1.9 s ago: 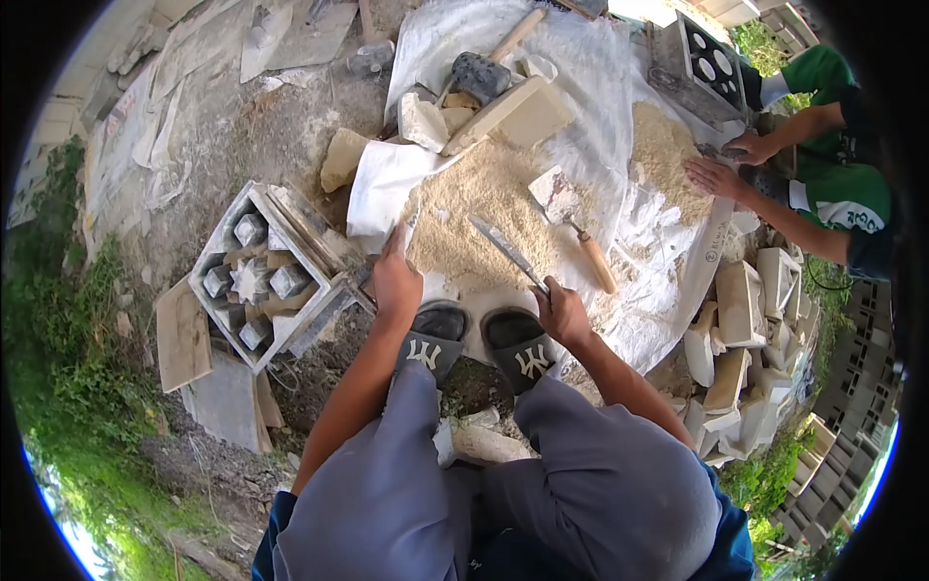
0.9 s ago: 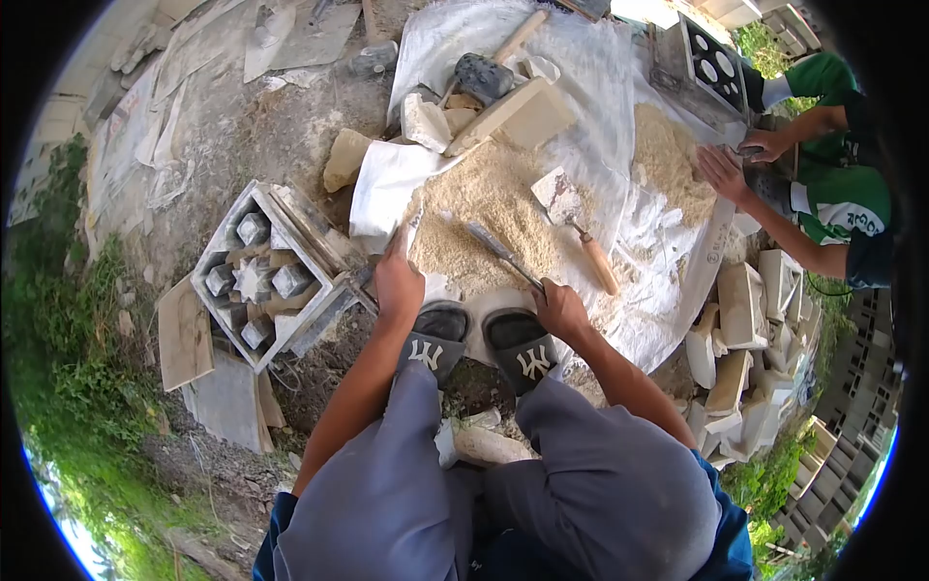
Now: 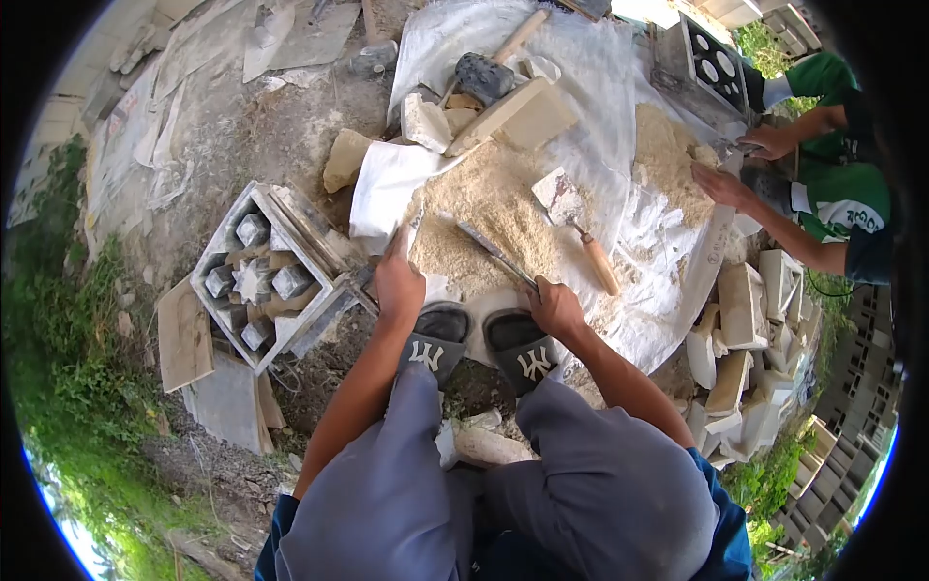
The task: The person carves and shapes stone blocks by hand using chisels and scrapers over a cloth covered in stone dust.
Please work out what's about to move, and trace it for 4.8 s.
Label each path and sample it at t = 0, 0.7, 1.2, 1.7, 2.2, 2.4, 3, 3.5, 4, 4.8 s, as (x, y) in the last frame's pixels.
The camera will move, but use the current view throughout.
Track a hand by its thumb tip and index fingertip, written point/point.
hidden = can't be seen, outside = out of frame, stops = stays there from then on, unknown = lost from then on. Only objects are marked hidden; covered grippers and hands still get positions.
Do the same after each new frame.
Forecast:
flat-bladed metal chisel: (508, 263) (517, 256) (520, 271) (523, 267) (515, 258) (521, 259) (533, 266) (536, 220) (523, 246) (523, 245)
right hand: (526, 289)/(538, 287) (530, 283)/(542, 288) (541, 298)/(552, 304) (541, 295)/(555, 299) (532, 285)/(547, 293) (544, 285)/(557, 297) (548, 274)/(565, 283) (557, 248)/(565, 257) (540, 268)/(554, 283) (535, 269)/(548, 280)

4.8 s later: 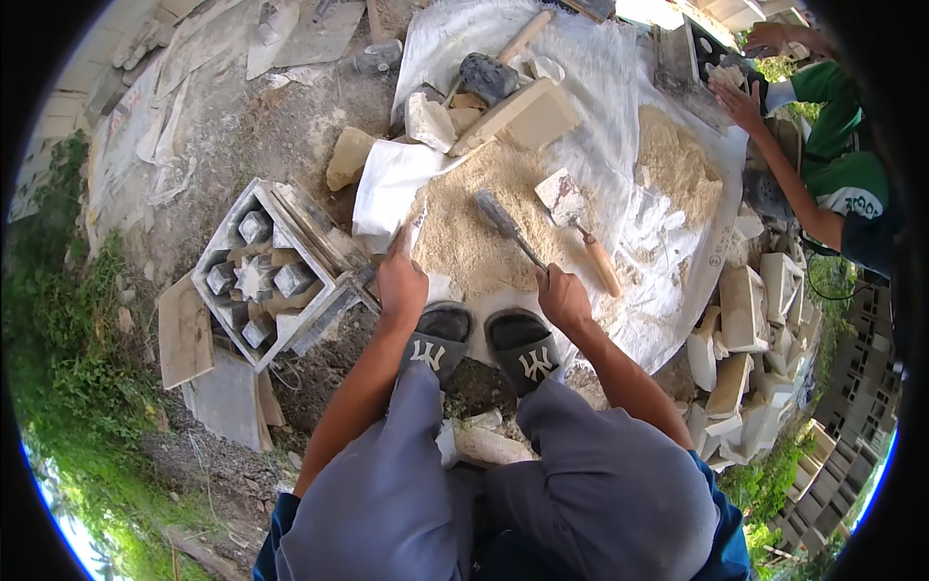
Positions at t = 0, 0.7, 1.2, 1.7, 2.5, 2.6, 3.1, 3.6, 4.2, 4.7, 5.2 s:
flat-bladed metal chisel: (525, 245) (551, 224) (534, 243) (528, 242) (532, 263) (527, 262) (526, 262) (523, 262) (523, 259) (519, 228) (515, 228)
left hand: (406, 260)/(407, 219) (407, 260)/(407, 221) (408, 260)/(406, 221) (405, 262)/(405, 222) (463, 229)/(451, 211) (487, 224)/(476, 218) (493, 213)/(494, 223) (480, 200)/(483, 208) (497, 213)/(496, 210) (444, 232)/(435, 216) (465, 275)/(441, 226)
right hand: (538, 269)/(550, 281) (549, 258)/(557, 263) (542, 272)/(555, 282) (541, 263)/(556, 280) (550, 276)/(559, 314) (546, 276)/(554, 315) (542, 274)/(546, 314) (540, 278)/(546, 318) (542, 273)/(547, 316) (537, 248)/(545, 289) (531, 252)/(541, 268)

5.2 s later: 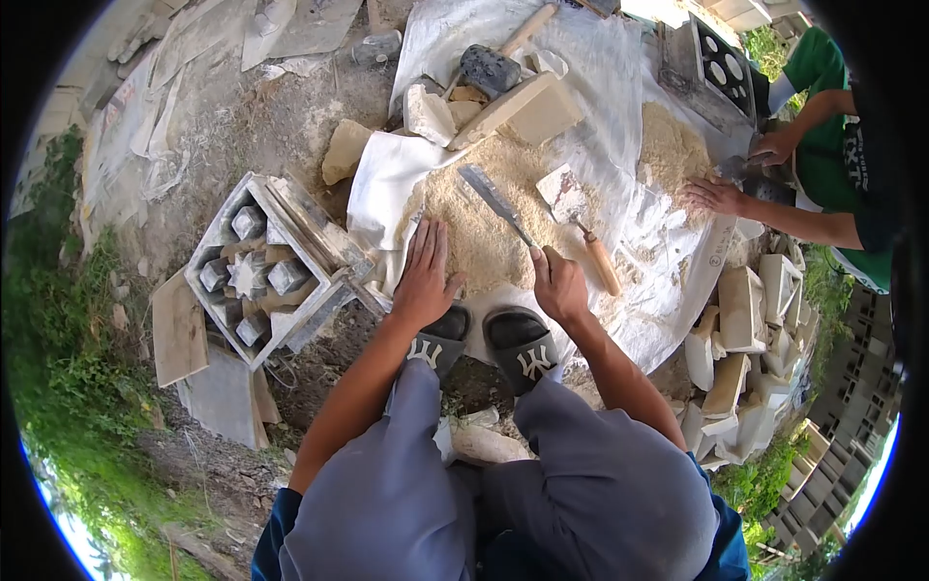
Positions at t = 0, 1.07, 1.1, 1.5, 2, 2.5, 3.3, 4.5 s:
flat-bladed metal chisel: (515, 225) (506, 226) (505, 225) (496, 214) (493, 213) (508, 232) (550, 244) (549, 227)
right hand: (531, 250)/(541, 266) (520, 246)/(532, 258) (520, 246)/(532, 258) (510, 232)/(525, 244) (511, 233)/(530, 244) (532, 256)/(546, 267) (563, 268)/(573, 283) (557, 248)/(568, 262)

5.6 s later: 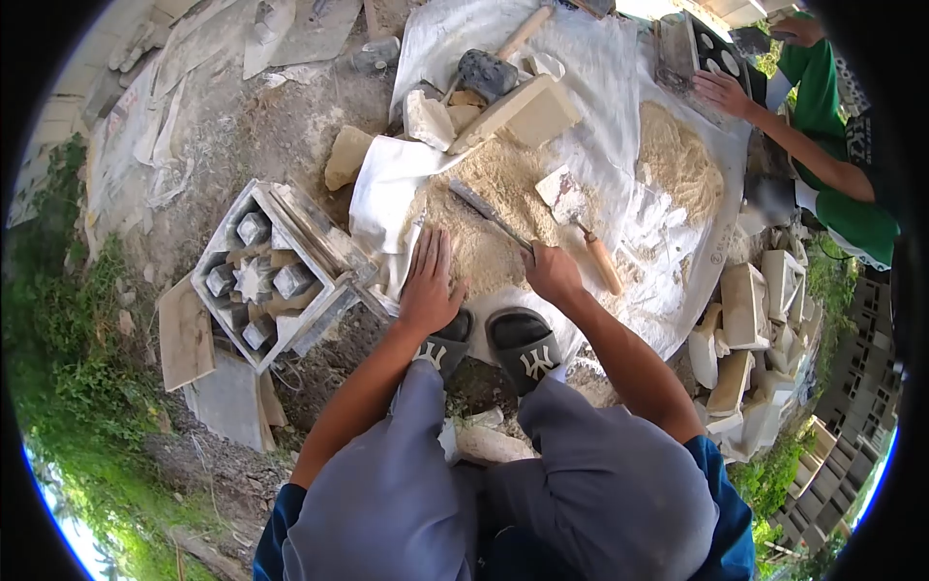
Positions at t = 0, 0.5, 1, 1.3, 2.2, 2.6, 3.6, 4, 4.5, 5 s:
flat-bladed metal chisel: (504, 225) (507, 229) (623, 203) (625, 201) (623, 214) stops
wooden-handled trowel: (578, 222) (578, 222) (578, 222) (578, 222) (720, 154) (600, 225) (613, 248) (599, 255) (589, 259) (555, 254)
white woven sack: (498, 195) (498, 195) (498, 195) (498, 195) (498, 195) (498, 195) (516, 195) (518, 205) (507, 188) (509, 193)
left hand: (467, 277)/(444, 230) (467, 276)/(440, 229) (468, 275)/(449, 231) (466, 275)/(457, 234) (244, 202)/(247, 64) (512, 293)/(513, 212) (467, 308)/(482, 296) (473, 314)/(481, 301) (405, 281)/(407, 276) (425, 325)/(408, 323)
right hand: (520, 248)/(534, 254) (523, 251)/(538, 260) (630, 231)/(639, 237) (636, 226)/(638, 219) (751, 231)/(760, 196) (607, 252)/(612, 239) (610, 261)/(608, 251) (596, 271)/(592, 267) (575, 287)/(588, 267) (547, 295)/(560, 266)

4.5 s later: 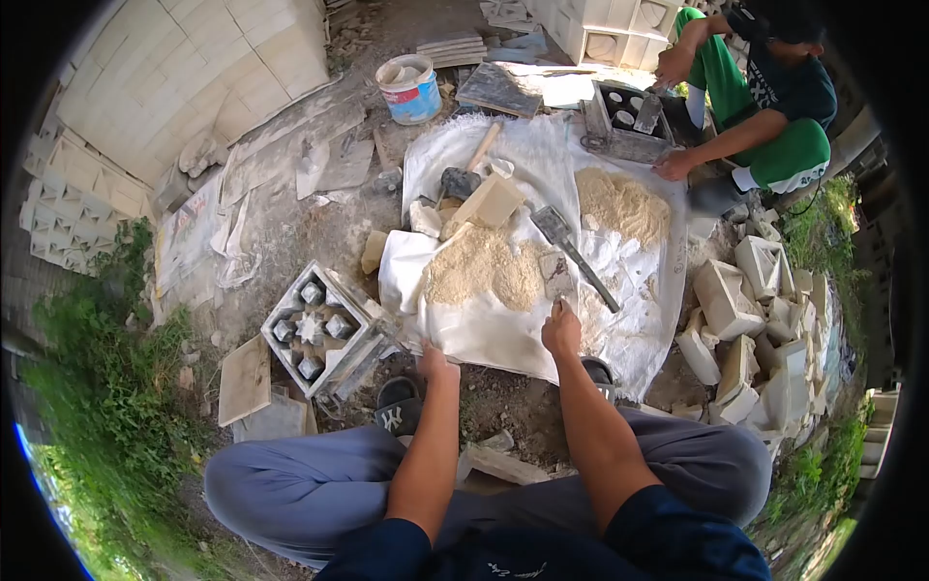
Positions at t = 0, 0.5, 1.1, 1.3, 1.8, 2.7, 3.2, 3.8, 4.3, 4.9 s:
wooden-handled trowel: (557, 295) (525, 293) (512, 239) (505, 249) (539, 301) (508, 286) (464, 286) (503, 273) (499, 274) (491, 296)
left hand: (422, 335)/(425, 335) (433, 352)/(423, 356) (410, 259)/(403, 252) (412, 255)/(406, 251) (466, 321)/(447, 293) (481, 353)/(454, 317) unknown
right hand: (548, 316)/(557, 300) (522, 321)/(529, 299) (522, 260)/(517, 243) (511, 269)/(507, 253) (529, 324)/(541, 307) (504, 302)/(512, 286) (465, 291)/(466, 288) (509, 296)/(505, 274) (500, 291)/(504, 279) (494, 314)/(498, 295)

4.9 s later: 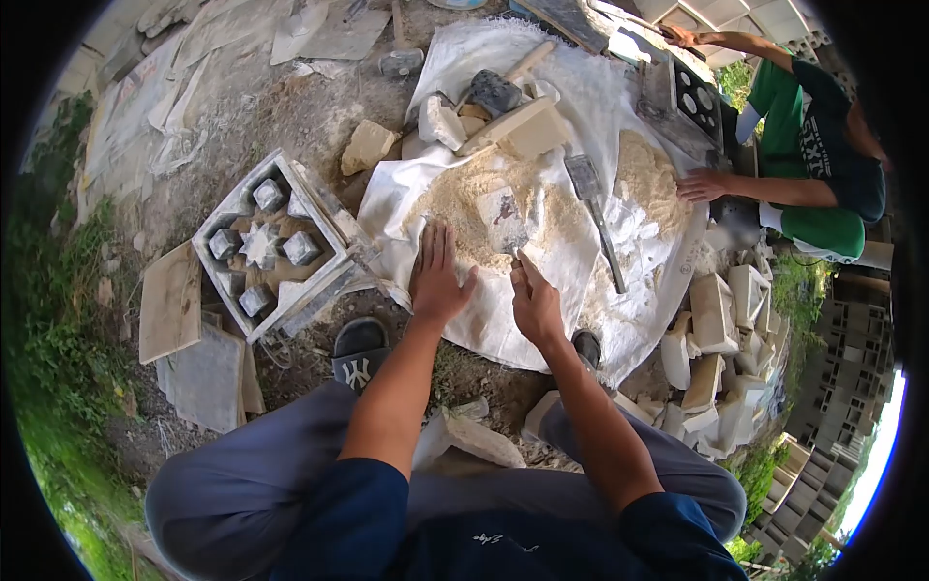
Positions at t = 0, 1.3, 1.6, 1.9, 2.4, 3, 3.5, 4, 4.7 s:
wooden-handled trowel: (512, 247) (501, 243) (510, 217) (500, 247) (505, 249) (497, 234) (543, 241) (551, 215) (513, 281)
left hand: (474, 268)/(445, 226) (466, 262)/(444, 227) (463, 259)/(442, 225) (463, 257)/(443, 223) (459, 260)/(441, 227) stops
right hand: (514, 273)/(521, 249) (506, 255)/(504, 246) (519, 224)/(518, 219) (507, 260)/(508, 254) (514, 260)/(513, 258) (499, 270)/(505, 240) (538, 260)/(549, 241) (545, 236)/(552, 219) (497, 303)/(513, 290)

